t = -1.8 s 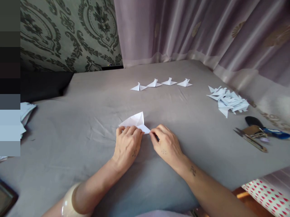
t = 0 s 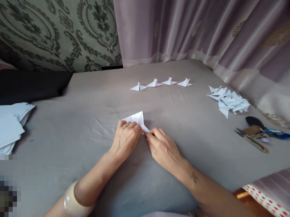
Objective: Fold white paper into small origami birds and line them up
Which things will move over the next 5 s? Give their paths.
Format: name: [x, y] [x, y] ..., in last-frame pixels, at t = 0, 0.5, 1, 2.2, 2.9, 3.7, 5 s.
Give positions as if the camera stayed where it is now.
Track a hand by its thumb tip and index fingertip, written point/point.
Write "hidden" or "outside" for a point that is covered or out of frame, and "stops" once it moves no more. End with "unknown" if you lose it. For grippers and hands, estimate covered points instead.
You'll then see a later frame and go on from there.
partly folded white origami paper: [137, 120] [137, 120] [137, 120] [145, 119] [143, 117] stops
left hand: [142, 129]/[139, 133] [140, 130]/[138, 134] [138, 132]/[139, 133] [136, 135]/[138, 135] [134, 130]/[137, 132] [135, 129]/[134, 133] [142, 136]/[143, 136]
right hand: [151, 138]/[145, 136] [151, 141]/[148, 137] [148, 141]/[143, 137] [149, 132]/[145, 131] [144, 126]/[146, 129] [143, 124]/[147, 129] [147, 122]/[152, 129]

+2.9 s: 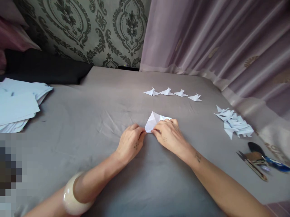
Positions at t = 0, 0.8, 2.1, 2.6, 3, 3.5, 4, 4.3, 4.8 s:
left hand: [144, 132]/[145, 134] [145, 131]/[142, 135] [151, 140]/[150, 140] [151, 141]/[152, 137] [151, 141]/[152, 136] [151, 143]/[154, 136] [150, 147]/[155, 141] [149, 145]/[155, 138] [149, 145]/[154, 139]
right hand: [153, 130]/[154, 134] [153, 129]/[155, 133] [159, 127]/[161, 135] [156, 123]/[155, 127] [165, 135]/[160, 130] [161, 140]/[155, 131] [159, 143]/[154, 132] [159, 142]/[154, 136] [163, 141]/[153, 133]

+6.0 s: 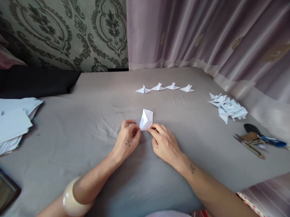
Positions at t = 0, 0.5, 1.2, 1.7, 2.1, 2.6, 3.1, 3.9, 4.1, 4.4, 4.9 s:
partly folded white origami paper: [146, 119] [146, 119] [146, 120] [145, 120] [146, 120] [147, 120] [147, 119] [146, 122] [145, 121] [145, 123] [143, 125]
left hand: [139, 130]/[140, 131] [139, 130]/[140, 132] [130, 123]/[132, 124] [131, 123]/[133, 124] [133, 124]/[135, 125] [138, 128]/[142, 128] [137, 129]/[144, 125] [144, 133]/[148, 132] [142, 132]/[148, 131] [143, 133]/[146, 133] [145, 134]/[146, 137]
right hand: [156, 137]/[146, 131] [154, 137]/[145, 129] [152, 140]/[142, 131] [150, 142]/[138, 134] [154, 139]/[146, 132] [163, 132]/[155, 126] [160, 126]/[151, 120] [162, 129]/[154, 126] [160, 135]/[151, 129] [158, 136]/[151, 132] [156, 135]/[150, 133]

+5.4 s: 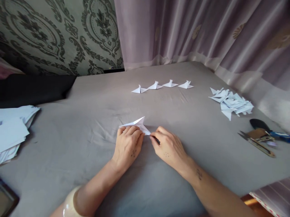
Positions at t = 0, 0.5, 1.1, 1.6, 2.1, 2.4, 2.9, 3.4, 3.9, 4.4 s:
left hand: [142, 133]/[142, 136] [143, 133]/[142, 135] [135, 138]/[142, 134] [140, 131]/[142, 134] [142, 129]/[141, 134] [142, 129]/[142, 134] [142, 129]/[142, 134] [141, 129]/[140, 134] [139, 130]/[137, 132] [136, 130]/[137, 128]
right hand: [153, 136]/[150, 137] [150, 134]/[150, 136] [151, 134]/[151, 136] [151, 133]/[152, 136] [151, 132]/[152, 136] [160, 134]/[155, 133] [158, 140]/[149, 135] [153, 140]/[144, 136] [146, 141]/[142, 133] [144, 141]/[143, 136]

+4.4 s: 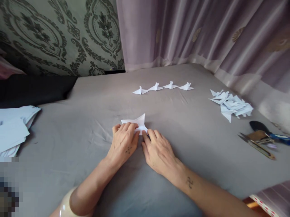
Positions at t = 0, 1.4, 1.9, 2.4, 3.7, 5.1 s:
left hand: [137, 131]/[138, 129] [132, 137]/[133, 139] [130, 135]/[131, 138] [131, 135]/[131, 138] [138, 141]/[138, 145] [138, 153]/[140, 140]
right hand: [145, 142]/[143, 137] [142, 134]/[143, 139] [140, 130]/[144, 135] [140, 129]/[143, 133] [153, 124]/[151, 125] [143, 146]/[139, 135]

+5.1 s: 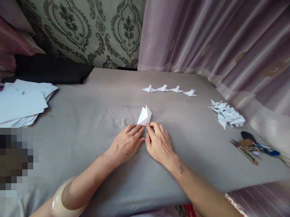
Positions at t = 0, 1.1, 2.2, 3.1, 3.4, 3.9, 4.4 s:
partly folded white origami paper: [145, 116] [144, 116] [144, 116] [151, 117] [149, 117] [147, 119] [146, 119]
left hand: [144, 139]/[145, 129] [137, 125]/[137, 127] [135, 123]/[138, 123] [136, 124]/[146, 123] [143, 126]/[147, 125] [150, 128]/[146, 131] [146, 128]/[147, 131]
right hand: [148, 135]/[146, 125] [147, 134]/[143, 126] [145, 136]/[139, 127] [160, 121]/[158, 115] [158, 119]/[154, 113] [160, 131]/[155, 129] [157, 132]/[153, 133]

